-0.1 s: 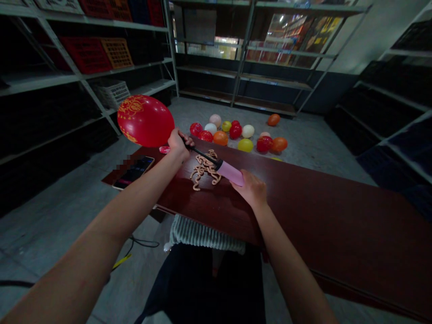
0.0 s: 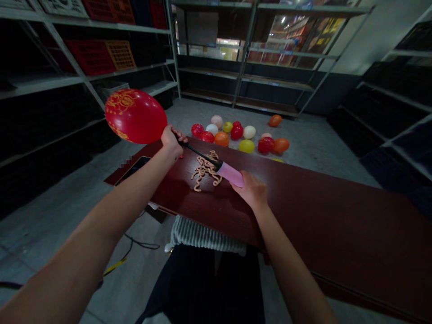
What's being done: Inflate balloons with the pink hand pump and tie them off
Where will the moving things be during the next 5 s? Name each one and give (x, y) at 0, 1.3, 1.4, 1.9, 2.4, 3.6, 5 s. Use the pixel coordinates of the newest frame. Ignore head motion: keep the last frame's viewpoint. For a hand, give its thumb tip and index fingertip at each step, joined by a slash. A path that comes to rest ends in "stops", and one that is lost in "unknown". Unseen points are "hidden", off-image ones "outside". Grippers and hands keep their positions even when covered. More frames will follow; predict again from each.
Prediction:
red balloon with gold print: (136, 116) (175, 120) (164, 123) (137, 102) (210, 105) (139, 96) (151, 120)
pink hand pump: (225, 171) (231, 169) (228, 170) (229, 170) (245, 166) (233, 168) (228, 172)
left hand: (173, 125)/(173, 133) (207, 134)/(204, 141) (198, 134)/(196, 141) (179, 117)/(178, 126) (232, 129)/(233, 140) (181, 114)/(183, 124) (187, 130)/(184, 137)
right hand: (234, 180)/(240, 175) (235, 179)/(242, 174) (234, 180)/(241, 175) (235, 180)/(241, 174) (242, 176)/(249, 172) (236, 179)/(244, 173) (234, 182)/(241, 176)

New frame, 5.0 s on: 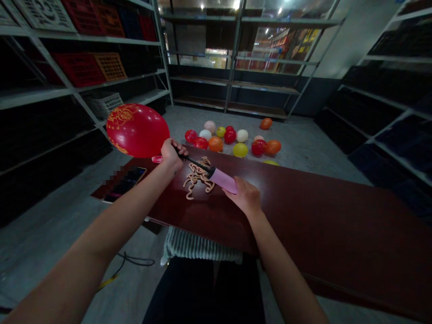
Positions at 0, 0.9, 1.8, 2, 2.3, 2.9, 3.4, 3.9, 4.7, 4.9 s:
red balloon with gold print: (138, 131) (209, 100) (125, 139) (130, 128) (163, 114) (172, 120) (118, 124) (129, 101) (173, 114) (163, 118)
pink hand pump: (219, 177) (237, 168) (217, 177) (221, 176) (227, 171) (225, 170) (218, 178) (225, 172) (227, 170) (225, 173)
left hand: (176, 139)/(173, 145) (226, 128)/(225, 141) (164, 137)/(170, 147) (173, 134)/(175, 144) (198, 130)/(200, 141) (206, 135)/(206, 147) (164, 133)/(164, 143) (176, 118)/(178, 130) (210, 134)/(210, 145) (198, 134)/(198, 146)
right hand: (226, 187)/(233, 181) (233, 178)/(242, 175) (224, 185)/(233, 180) (226, 185)/(234, 180) (230, 182)/(238, 177) (227, 182)/(235, 177) (223, 187)/(230, 180) (227, 183)/(235, 178) stops

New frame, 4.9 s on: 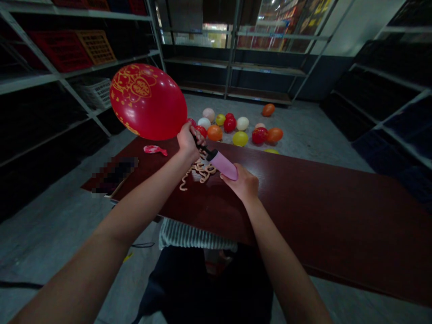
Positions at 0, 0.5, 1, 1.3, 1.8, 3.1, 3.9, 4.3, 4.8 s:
red balloon with gold print: (149, 102) (102, 102) (141, 94) (175, 88) (148, 103) (181, 91) (118, 118) (151, 108) (155, 122)
pink hand pump: (221, 163) (212, 165) (220, 160) (228, 159) (220, 162) (228, 158) (213, 167) (223, 163) (221, 163)
left hand: (191, 121)/(190, 134) (157, 117)/(157, 126) (179, 109)/(180, 119) (209, 117)/(211, 130) (194, 123)/(194, 136) (213, 118)/(213, 131) (171, 128)/(171, 140) (190, 120)/(192, 134) (196, 130)/(197, 143)

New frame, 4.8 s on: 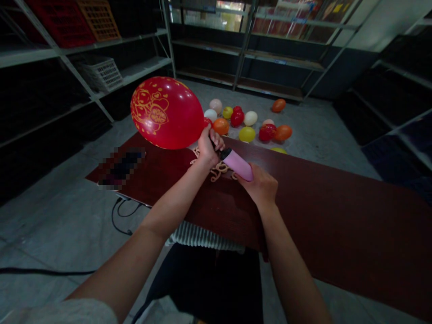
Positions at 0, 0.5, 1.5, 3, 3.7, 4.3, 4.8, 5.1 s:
red balloon with gold print: (167, 112) (139, 118) (159, 112) (170, 93) (242, 8) (261, 13) outside outside
pink hand pump: (234, 162) (259, 163) (241, 164) (237, 163) (256, 157) (255, 156) (249, 159) (254, 158)
left hand: (210, 124)/(211, 139) (190, 121)/(193, 135) (208, 127)/(208, 143) (216, 118)/(215, 130) (261, 87)/(257, 97) (263, 99)/(259, 103) (246, 49)/(239, 63) (266, 81)/(262, 94)
right hand: (237, 172)/(249, 166) (269, 171)/(279, 164) (246, 174)/(257, 166) (239, 173)/(245, 171) (246, 168)/(251, 169) (247, 168)/(251, 167) (241, 172)/(248, 168) (246, 168)/(250, 169)

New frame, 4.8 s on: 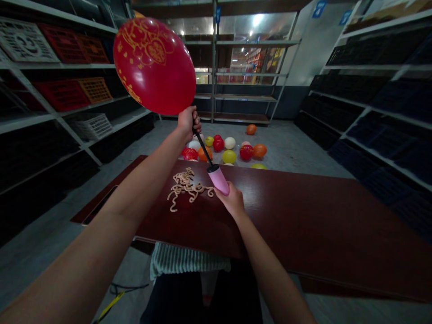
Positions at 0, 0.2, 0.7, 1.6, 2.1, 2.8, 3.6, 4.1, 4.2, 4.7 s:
red balloon with gold print: (155, 67) (192, 78) (186, 83) (175, 91) (189, 110) (132, 62) (185, 106) (120, 90) (103, 82) (177, 89)
pink hand pump: (217, 176) (221, 175) (220, 173) (217, 177) (218, 176) (211, 177) (219, 174) (210, 179) (208, 180) (216, 178)
left hand: (195, 107)/(191, 115) (214, 122)/(212, 130) unknown

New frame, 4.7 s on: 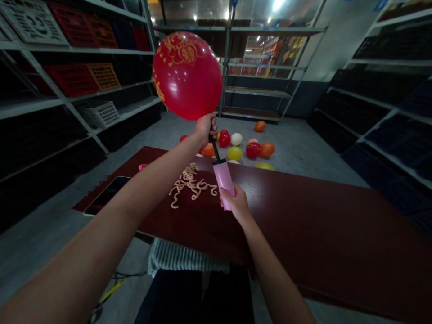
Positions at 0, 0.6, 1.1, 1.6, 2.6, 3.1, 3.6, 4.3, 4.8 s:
red balloon with gold print: (187, 76) (208, 87) (136, 62) (206, 113) (81, 120) (29, 149) (18, 129) outside (95, 129)
pink hand pump: (223, 177) (225, 176) (212, 185) (226, 183) (220, 168) (199, 184) (193, 182) (221, 174) (211, 176)
left hand: (215, 116)/(211, 122) (224, 127)/(218, 131) (185, 106)/(179, 110) (223, 140)/(218, 145) (148, 125)/(146, 131) (139, 141)/(139, 157) (137, 143)/(131, 153) (128, 118)/(131, 135) (174, 138)/(170, 152)
right hand: (219, 189)/(222, 189) (229, 185)/(219, 185) (221, 193)/(209, 195) (226, 188)/(223, 193) (236, 183)/(242, 166) (219, 203)/(222, 185) (209, 202)/(222, 180) (238, 188)/(244, 168) (221, 189)/(225, 171)

